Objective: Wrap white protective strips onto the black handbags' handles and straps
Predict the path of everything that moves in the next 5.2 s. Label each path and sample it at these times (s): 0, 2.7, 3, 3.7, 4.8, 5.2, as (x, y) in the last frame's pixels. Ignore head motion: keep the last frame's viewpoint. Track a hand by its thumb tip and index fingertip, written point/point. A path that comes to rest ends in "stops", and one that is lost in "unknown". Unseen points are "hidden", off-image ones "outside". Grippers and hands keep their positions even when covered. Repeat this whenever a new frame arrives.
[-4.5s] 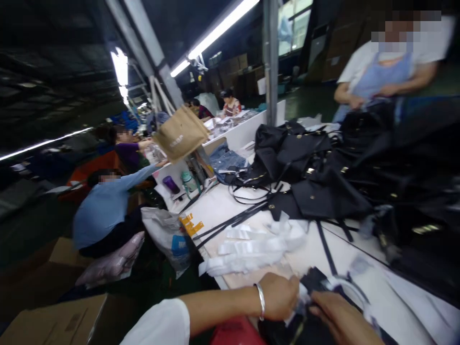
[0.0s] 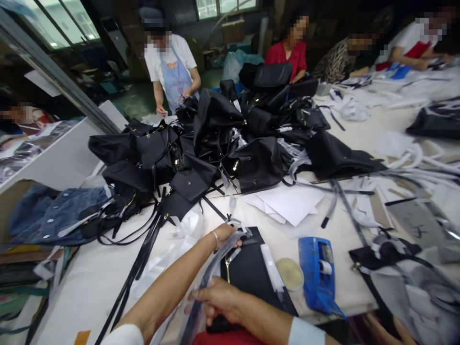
black handbag with gold zipper and wrapped straps: (249, 276) hidden (332, 159) stops
black handbag with gold zipper and buckles: (259, 165) (262, 165) (265, 181) (239, 219) (220, 288) (223, 295)
left hand: (239, 226)/(242, 236) (250, 152)/(248, 145) (246, 180)/(252, 179) (215, 228)/(216, 224) (191, 293)/(195, 282) (190, 306)/(199, 295)

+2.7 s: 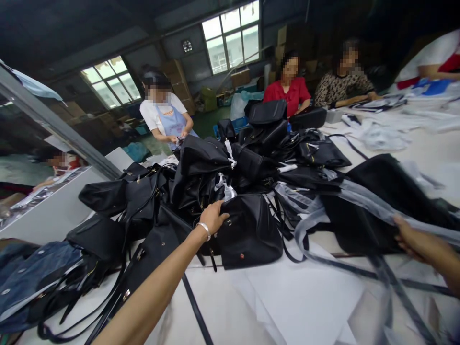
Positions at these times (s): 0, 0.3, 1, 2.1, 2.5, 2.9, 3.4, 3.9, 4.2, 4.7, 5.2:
black handbag with gold zipper and buckles: (246, 232) (250, 264) outside outside outside outside outside outside outside outside outside
left hand: (226, 215)/(225, 203) (213, 267)/(225, 263) outside outside outside outside outside outside outside outside outside

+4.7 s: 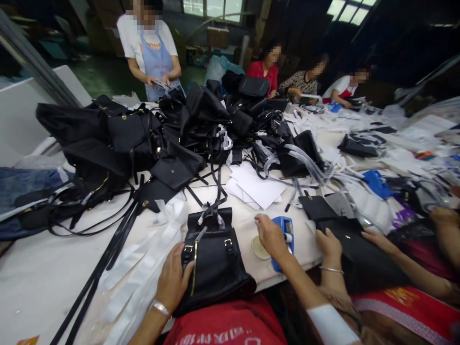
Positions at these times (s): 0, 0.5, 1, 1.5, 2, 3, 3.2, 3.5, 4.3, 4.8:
small white protective paper sheet: (257, 221) (204, 261) (203, 261) (219, 249) (225, 242) (237, 248) (238, 248) (242, 249) stops
left hand: (194, 261)/(186, 247) (203, 254)/(209, 248) (205, 258)/(207, 247) (222, 241)/(226, 236) (231, 235)/(232, 232) (242, 235)/(248, 236) (243, 236)/(246, 236) (246, 234)/(248, 233) (244, 243)/(244, 236) (248, 243)/(248, 237)
right hand: (260, 224)/(256, 220) (229, 256)/(226, 244) (228, 255)/(231, 254) (229, 245)/(230, 245) (236, 239)/(239, 227) (245, 231)/(244, 232) (247, 232)/(244, 229) stops

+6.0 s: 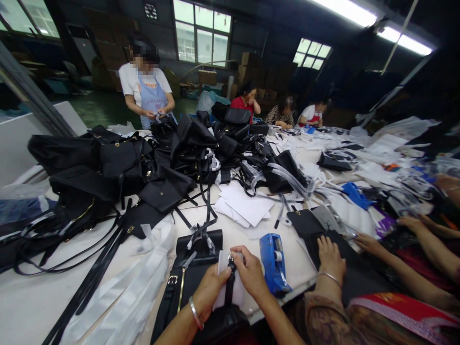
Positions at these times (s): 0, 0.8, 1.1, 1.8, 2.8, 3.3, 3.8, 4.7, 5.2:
black handbag with gold zipper and buckles: (198, 290) (194, 299) (195, 297) (197, 296) (190, 300) (193, 298) (207, 289) (220, 281) (219, 282)
small white protective paper sheet: (227, 276) (230, 277) (230, 275) (228, 275) (226, 270) (229, 274) (237, 273) (245, 261) (253, 262)
left hand: (233, 267)/(237, 261) (233, 270)/(235, 265) (233, 269)/(235, 262) (228, 266)/(232, 263) (231, 268)/(234, 269) (234, 266)/(239, 277) (238, 260)/(242, 263) (249, 252)/(247, 258) (251, 267)/(253, 260)
right hand: (237, 254)/(232, 253) (235, 257)/(232, 254) (235, 255)/(232, 256) (243, 259)/(235, 255) (227, 275)/(227, 266) (236, 260)/(234, 265) (245, 254)/(242, 259) (254, 249)/(252, 253) (256, 251)/(254, 257)

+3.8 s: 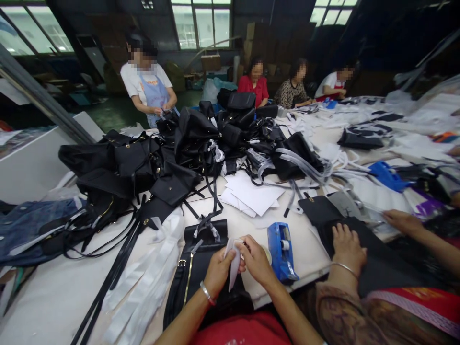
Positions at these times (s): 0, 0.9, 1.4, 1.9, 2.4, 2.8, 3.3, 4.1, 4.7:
black handbag with gold zipper and buckles: (204, 275) (217, 268) (218, 269) (219, 271) (220, 278) (218, 281) (212, 283) (209, 280) (208, 278)
small white protective paper sheet: (234, 262) (243, 250) (253, 251) (253, 248) (248, 263) (243, 264) (241, 265) (239, 262) (242, 252)
left hand: (235, 250)/(240, 252) (247, 241)/(246, 247) (250, 255)/(254, 249) (251, 262)/(259, 248) (257, 254)/(255, 257) (251, 254)/(248, 258) (248, 255)/(246, 259) (244, 251)/(243, 257) (247, 251)/(245, 255)
right hand: (241, 244)/(240, 248) (253, 238)/(251, 242) (256, 241)/(255, 246) (261, 243)/(256, 247) (258, 251)/(252, 244) (300, 264)/(299, 269) (296, 269)/(297, 277) (298, 292)/(302, 302) (252, 251)/(248, 252)

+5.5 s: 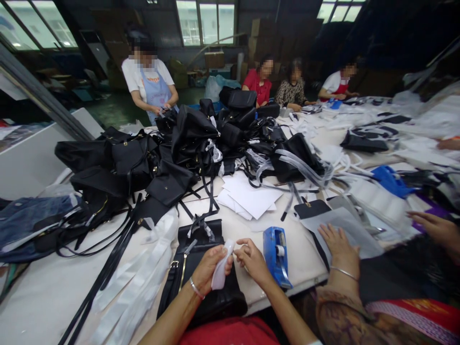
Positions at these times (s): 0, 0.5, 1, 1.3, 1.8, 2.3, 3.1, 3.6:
black handbag with gold zipper and buckles: (200, 276) (197, 283) (189, 289) (187, 289) (187, 290) (192, 291) (194, 283) (197, 283)
small white protective paper sheet: (224, 263) (230, 266) (222, 267) (219, 265) (221, 263) (230, 275) (228, 266) (233, 259)
left hand: (228, 249)/(232, 253) (231, 257)/(234, 262) (220, 266)/(230, 266) (221, 266)/(227, 265) (226, 265)/(226, 268) (229, 275)/(235, 274) (231, 281)/(237, 268) unknown
right hand: (238, 249)/(239, 244) (235, 248)/(235, 250) (227, 271)/(227, 258) (224, 273)/(225, 256) (230, 285)/(234, 262) (233, 267)/(234, 268) (232, 262)/(232, 263) (232, 266)/(234, 263)

